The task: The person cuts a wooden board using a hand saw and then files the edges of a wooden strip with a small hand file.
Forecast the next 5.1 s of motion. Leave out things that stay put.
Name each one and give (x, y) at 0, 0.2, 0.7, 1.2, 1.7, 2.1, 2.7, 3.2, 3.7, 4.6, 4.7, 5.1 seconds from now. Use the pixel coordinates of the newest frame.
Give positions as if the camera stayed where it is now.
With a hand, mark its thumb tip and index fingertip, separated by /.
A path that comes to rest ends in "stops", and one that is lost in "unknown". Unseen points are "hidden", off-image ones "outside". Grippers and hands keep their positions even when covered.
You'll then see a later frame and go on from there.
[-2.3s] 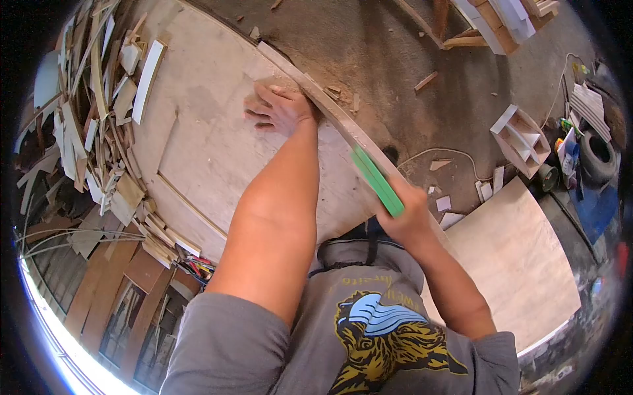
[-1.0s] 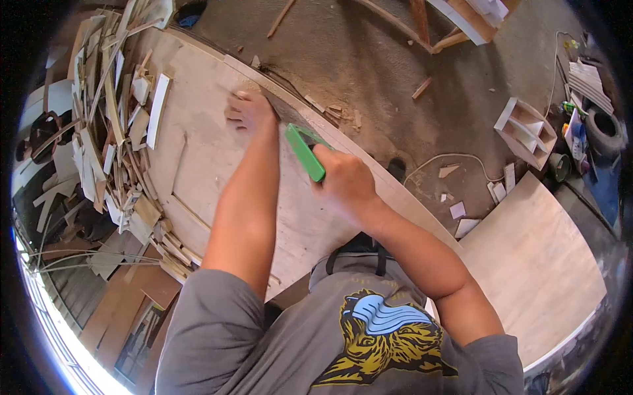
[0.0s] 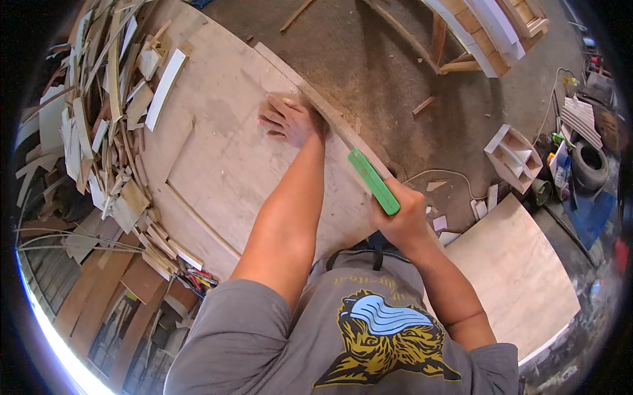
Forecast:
hand saw with green handle: (355, 156) (354, 153) (357, 153) (359, 153) (368, 166) (349, 137) (352, 139) (366, 166) (362, 153) (351, 140) (371, 167) (365, 164)
long narrow plywood board: (326, 111) (333, 111) (339, 113) (339, 114) (336, 112) (331, 109) (331, 109) (334, 112) stops
right hand: (374, 199)/(384, 197) (374, 196)/(385, 194) (376, 201)/(386, 195) (380, 201)/(389, 196) (385, 212)/(395, 205) (369, 181)/(378, 176) (374, 181)/(379, 175) (381, 213)/(388, 200) (380, 201)/(388, 195) (372, 187)/(376, 179) (385, 201)/(392, 194) (381, 205)/(385, 195)

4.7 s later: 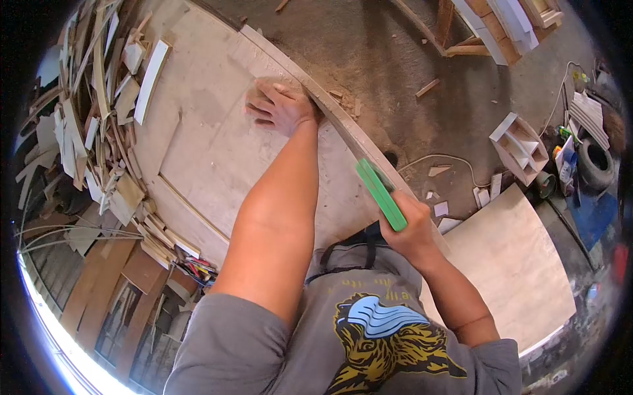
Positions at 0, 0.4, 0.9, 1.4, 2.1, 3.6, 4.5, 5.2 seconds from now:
hand saw with green handle: (362, 164) (356, 161) (341, 151) (375, 192) (355, 161) (357, 163) (371, 171) (357, 146)
long narrow plywood board: (326, 99) (326, 101) (343, 116) (348, 119) (349, 120) (343, 113) stops
left hand: (279, 85)/(257, 82) (280, 86)/(258, 82) (295, 97)/(271, 93) (302, 103)/(277, 98) stops
right hand: (377, 202)/(384, 195) (373, 206)/(377, 196) (357, 193)/(367, 189) (390, 237)/(396, 229) (376, 202)/(386, 200) (366, 209)/(384, 204) (382, 208)/(396, 217) (371, 189)/(385, 197)

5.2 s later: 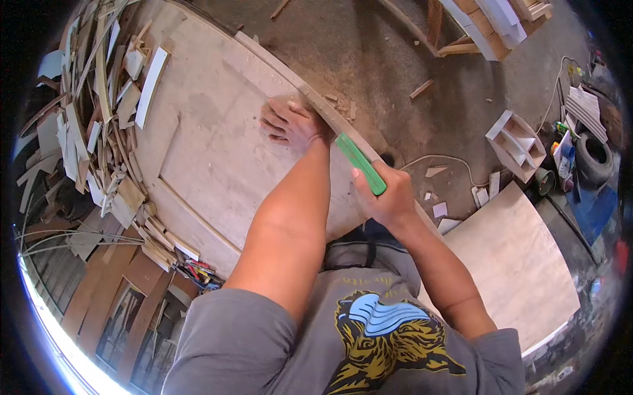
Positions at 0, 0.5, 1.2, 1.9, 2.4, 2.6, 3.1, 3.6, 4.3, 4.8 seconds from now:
hand saw with green handle: (342, 140) (366, 178) (362, 169) (361, 158) (347, 151) (335, 143) (365, 178) (341, 152) (353, 153) (360, 164)
long narrow plywood board: (331, 110) (336, 116) (336, 116) (337, 119) (339, 120) (343, 125) (343, 122) (335, 117) stops
right hand: (357, 181)/(372, 189) (371, 211)/(388, 219) (369, 208)/(386, 215) (372, 191)/(385, 199) (355, 185)/(372, 190) (337, 175)/(357, 179) (372, 215)/(386, 219) (350, 188)/(370, 195) (359, 198)/(371, 203) (366, 197)/(379, 201)

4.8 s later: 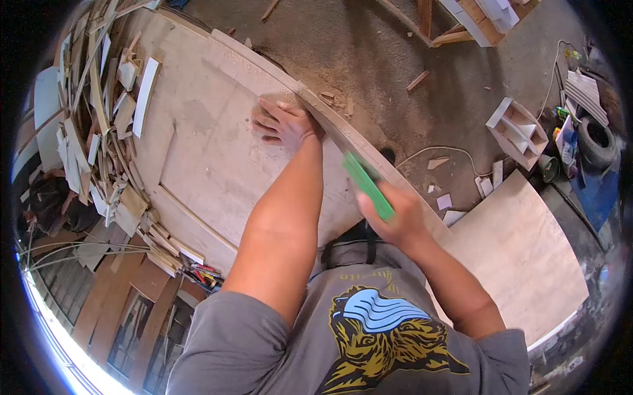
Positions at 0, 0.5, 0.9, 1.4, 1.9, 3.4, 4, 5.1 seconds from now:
hand saw with green handle: (350, 159) (354, 162) (336, 143) (333, 139) (362, 169) (336, 134) (343, 140) (360, 161)
long narrow plywood board: (327, 111) (331, 113) (330, 115) (341, 118) hidden (332, 112) stops
right hand: (357, 192)/(372, 195) (364, 193)/(382, 199) (349, 174)/(367, 178) (342, 172)/(362, 177) (371, 211)/(390, 212) (349, 170)/(365, 174) (359, 179)/(375, 181) (368, 198)/(386, 203)

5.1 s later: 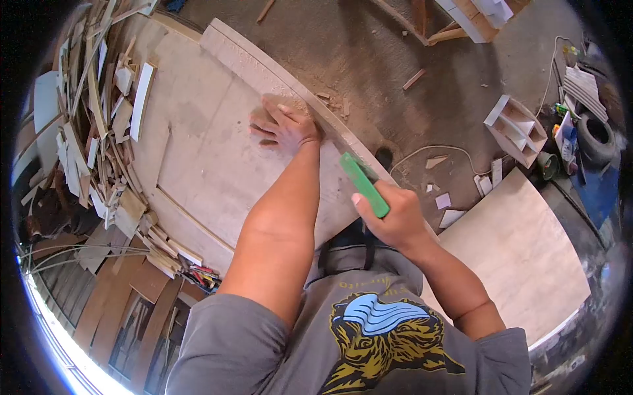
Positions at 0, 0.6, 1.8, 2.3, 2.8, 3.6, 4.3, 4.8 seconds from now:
hand saw with green handle: (347, 160) (327, 158) (365, 205) (350, 171) (354, 182) (342, 154) (347, 163) (355, 167)
long narrow plywood board: (322, 111) (320, 112) (335, 127) stops
left hand: (284, 106)/(262, 100) (291, 112)/(266, 114) (278, 106)/(256, 110) stops
right hand: (356, 197)/(374, 203) (336, 186)/(359, 190) (374, 250)/(388, 240) (361, 213)/(374, 206) (368, 220)/(381, 216) (356, 191)/(367, 186) (363, 199)/(372, 195) (368, 206)/(379, 201)

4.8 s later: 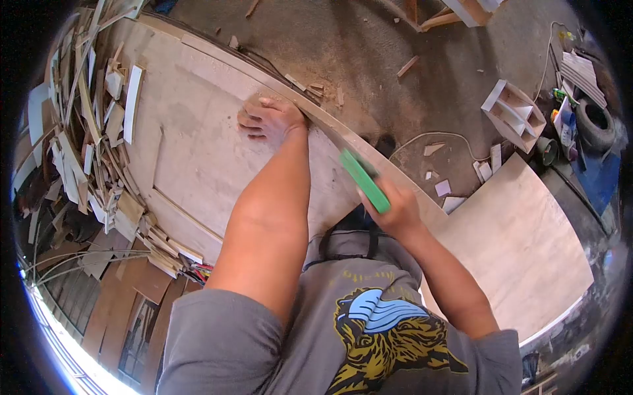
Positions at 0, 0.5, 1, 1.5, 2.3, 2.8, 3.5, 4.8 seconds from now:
hand saw with green handle: (346, 156) (351, 168) (342, 151) (362, 183) (354, 158) (372, 185) (336, 145) (357, 154)
long narrow plywood board: (325, 118) (329, 121) (328, 120) (329, 122) (326, 126) (327, 124) (344, 127) (338, 123)
left hand: (265, 100)/(245, 107) (266, 98)/(246, 104) (265, 101)/(245, 106) (266, 98)/(245, 103) (265, 98)/(244, 103) (265, 101)/(245, 107) (277, 105)/(253, 106) (285, 112)/(261, 113)
right hand: (361, 195)/(373, 190) (364, 206)/(379, 200) (357, 185)/(372, 183) (374, 216)/(388, 212) (367, 193)/(383, 191) (382, 216)/(396, 214) (344, 177)/(358, 169) (377, 193)/(389, 190)

